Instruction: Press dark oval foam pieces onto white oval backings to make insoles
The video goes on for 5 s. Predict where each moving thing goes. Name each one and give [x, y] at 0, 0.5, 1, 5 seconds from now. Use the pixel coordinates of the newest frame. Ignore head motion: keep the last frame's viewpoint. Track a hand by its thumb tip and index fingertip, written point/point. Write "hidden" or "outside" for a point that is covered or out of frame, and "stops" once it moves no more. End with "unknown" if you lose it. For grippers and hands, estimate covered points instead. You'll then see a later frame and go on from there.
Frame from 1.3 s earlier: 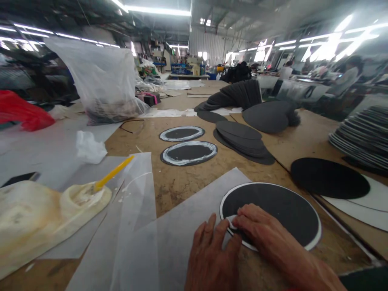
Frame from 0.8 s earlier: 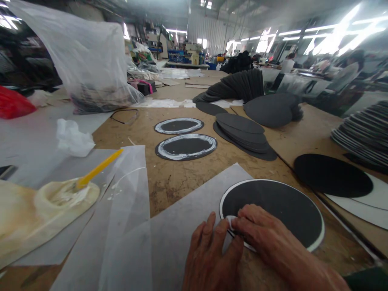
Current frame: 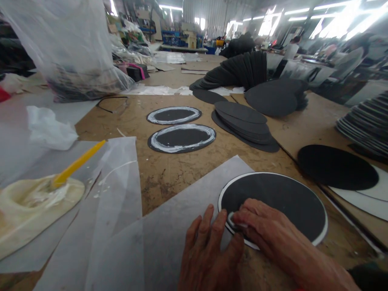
white-rimmed dark oval insole: [273, 209] [273, 209] [273, 209] outside
small white wiping wad: [232, 219] [237, 223] [230, 213] outside
left hand: [231, 251]/[241, 233] [232, 252]/[243, 234] [232, 251]/[244, 232] outside
right hand: [244, 223]/[239, 233] [240, 222]/[238, 236] [239, 217]/[235, 226] outside

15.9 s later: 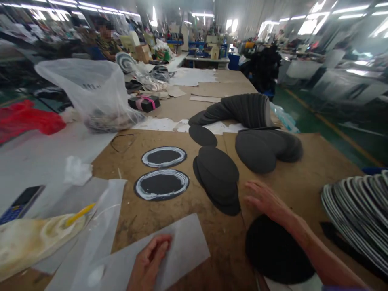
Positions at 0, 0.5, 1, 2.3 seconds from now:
oval backing with white and black sides: [280, 249] [282, 247] [225, 255] [186, 242]
left hand: [167, 243]/[170, 242] [251, 247]/[246, 241] [160, 267]/[173, 260] [130, 185]/[132, 187]
right hand: [248, 198]/[245, 187] [304, 236]/[307, 226] [264, 240]/[260, 236] [188, 180]/[190, 181]

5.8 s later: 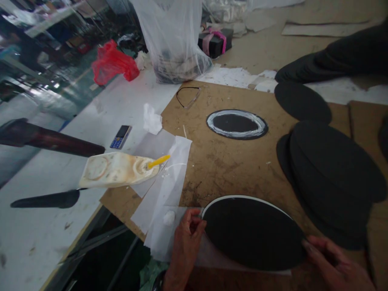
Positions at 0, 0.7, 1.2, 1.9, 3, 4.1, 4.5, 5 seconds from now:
dark foam oval with glued side: [252, 234] [244, 228] [247, 227] [248, 230] [250, 228] [244, 227] stops
left hand: [204, 220]/[200, 214] [206, 218]/[200, 211] [207, 218]/[200, 210] [206, 219]/[201, 211] [208, 219]/[204, 221] [235, 229]/[240, 209] [238, 226]/[243, 207] [217, 220]/[211, 204]
right hand: [308, 244]/[307, 246] [302, 236]/[300, 239] [304, 238]/[302, 240] [303, 240]/[300, 243] [303, 240]/[300, 241] [233, 233]/[240, 207] [263, 233]/[276, 209] [264, 230]/[275, 210]

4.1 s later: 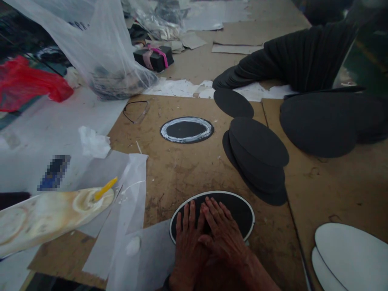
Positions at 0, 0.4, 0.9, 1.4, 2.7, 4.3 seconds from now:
left hand: [204, 230]/[204, 209] [207, 226]/[203, 207] [186, 229]/[173, 216] [200, 226]/[186, 207] [199, 202]/[231, 193] unknown
right hand: [200, 235]/[201, 208] [225, 223]/[228, 198] stops

